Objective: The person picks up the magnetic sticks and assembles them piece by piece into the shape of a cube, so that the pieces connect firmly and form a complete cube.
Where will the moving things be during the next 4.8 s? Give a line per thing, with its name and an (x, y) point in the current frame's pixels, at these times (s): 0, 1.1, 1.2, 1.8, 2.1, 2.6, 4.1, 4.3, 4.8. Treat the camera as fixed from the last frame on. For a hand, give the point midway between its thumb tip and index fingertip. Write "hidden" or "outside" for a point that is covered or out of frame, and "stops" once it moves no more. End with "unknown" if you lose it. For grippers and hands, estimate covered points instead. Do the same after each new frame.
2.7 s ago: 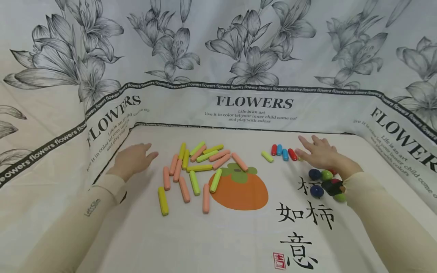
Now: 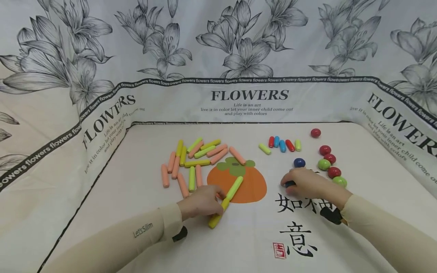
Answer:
long yellow magnetic stick: (219, 213) (225, 221) (225, 221) (226, 219) (226, 219) (227, 219) (229, 219) (229, 222) (226, 224)
long lime-green magnetic stick: (234, 188) (239, 186) (239, 186) (239, 186) (239, 186) (239, 186) (243, 191) (240, 191) (235, 191)
blue magnetic ball: (290, 184) (250, 197) (250, 198) (246, 197) (242, 197) (238, 199) (225, 196) (222, 196) hidden
left hand: (229, 205) (235, 215) (234, 215) (235, 214) (236, 214) (236, 214) (230, 207) (234, 192) (233, 198)
right hand: (288, 188) (251, 197) (250, 198) (248, 198) (245, 198) (246, 195) (258, 190) (258, 186) (302, 160)

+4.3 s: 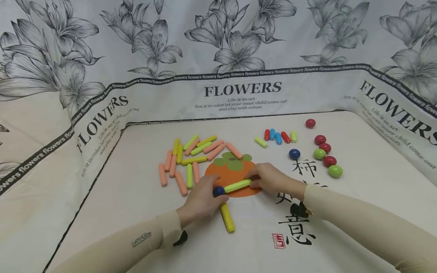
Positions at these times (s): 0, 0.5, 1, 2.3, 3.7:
long yellow magnetic stick: (227, 217) (225, 219) (224, 222) (233, 225) (237, 219)
long lime-green magnetic stick: (237, 186) (232, 186) (230, 187) (226, 189) (218, 189)
blue magnetic ball: (218, 192) hidden hidden (213, 210) (213, 213)
blue magnetic ball: (294, 154) (294, 153) (284, 159) (239, 178) (220, 174)
left hand: (230, 187) (230, 193) (230, 195) (228, 200) (223, 200)
right hand: (255, 180) (297, 152) (287, 158) (247, 175) (254, 162)

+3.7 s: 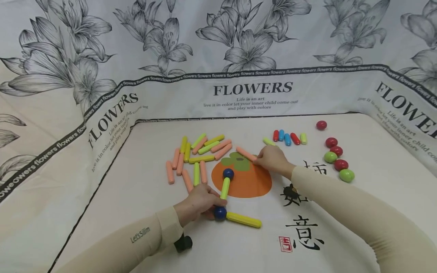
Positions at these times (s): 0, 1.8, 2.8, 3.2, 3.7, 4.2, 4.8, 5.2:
long yellow magnetic stick: (244, 220) (264, 220) (262, 219) (262, 219) (262, 219) (262, 219) (263, 217) (263, 214)
long lime-green magnetic stick: (225, 190) (234, 205) (223, 189) stops
blue magnetic ball: (220, 213) (242, 225) (241, 227) (241, 227) (241, 227) (241, 227) hidden hidden
blue magnetic ball: (228, 174) (230, 179) hidden hidden hidden hidden (221, 182) (221, 182)
long pink magnetic stick: (247, 154) (246, 177) (242, 180) (241, 181) (242, 181) (241, 177) stops
green magnetic ball: (347, 175) (347, 175) (327, 178) (268, 177) (261, 175) (259, 172) stops
red magnetic ball: (341, 165) (341, 165) (341, 165) (341, 165) (341, 165) (324, 172) (304, 181) (283, 205)
left hand: (230, 201) (242, 181) (240, 183) (239, 186) (239, 184) (249, 185) (261, 222) (260, 220)
right hand: (262, 163) (347, 157) (324, 178) (276, 177) (270, 174) unknown

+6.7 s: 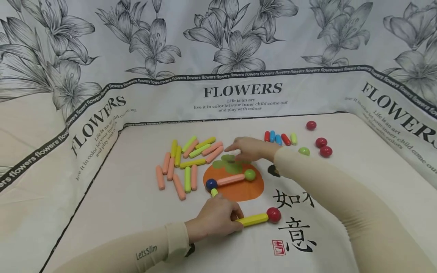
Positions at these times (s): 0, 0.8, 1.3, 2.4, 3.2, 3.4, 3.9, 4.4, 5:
long yellow magnetic stick: (252, 220) (251, 220) (251, 220) (250, 220) (253, 219) (254, 220) (253, 218) (248, 217) (224, 220)
long pink magnetic stick: (214, 154) (212, 154) (213, 153) (213, 153) (286, 186) (271, 190) (262, 193) (261, 196) (242, 202)
left hand: (249, 224) (247, 224) (247, 223) (247, 223) (251, 224) (251, 224) (250, 223) (245, 220) (225, 221)
right hand: (238, 156) (224, 154) (228, 148) (227, 149) (293, 192) (281, 199) (272, 201) (272, 187) (268, 147)

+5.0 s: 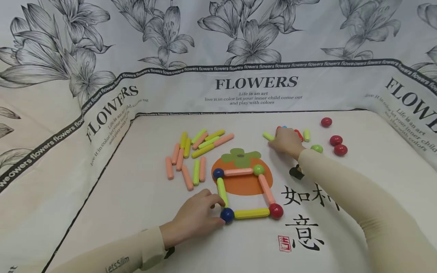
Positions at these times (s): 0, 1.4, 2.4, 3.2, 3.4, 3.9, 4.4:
blue magnetic ball: (227, 215) (209, 209) stops
short lime-green magnetic stick: (269, 137) hidden (220, 197) stops
long pink magnetic stick: (223, 140) (223, 140) (223, 140) (218, 141) (221, 143) (227, 137) (231, 183)
left hand: (233, 215) (217, 208) stops

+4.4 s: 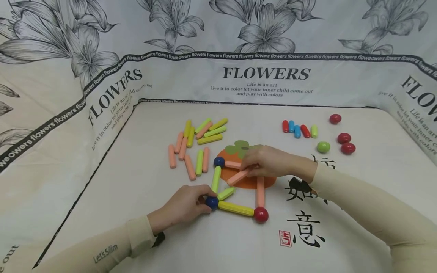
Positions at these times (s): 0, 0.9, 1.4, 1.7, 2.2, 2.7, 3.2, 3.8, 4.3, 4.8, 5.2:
blue magnetic ball: (212, 202) (212, 203) (211, 204) (211, 205) (212, 204) (222, 201) stops
green magnetic ball: hidden hidden hidden hidden (262, 169) (271, 166) (271, 166) (271, 166) (271, 166) (271, 166) hidden
long pink magnetic stick: (238, 177) (244, 180) (244, 182) (244, 183) (258, 180) stops
long pink magnetic stick: (190, 167) (190, 167) (190, 167) (190, 167) (190, 167) (190, 167) (194, 174) (201, 164) (218, 187) (221, 188) (224, 189)
green magnetic ball: (324, 147) (324, 147) (324, 147) (324, 147) (324, 147) (324, 147) (323, 147) (323, 147) (326, 147) (289, 160) (232, 179)
left hand: (220, 203) (221, 204) (220, 206) (220, 206) (222, 205) (228, 196) (201, 168) (209, 170) (229, 192) (230, 196) (232, 196)
right hand: (250, 173) (255, 176) (254, 177) (254, 179) (263, 164) (283, 151) (321, 144) (327, 148) (328, 148) unknown

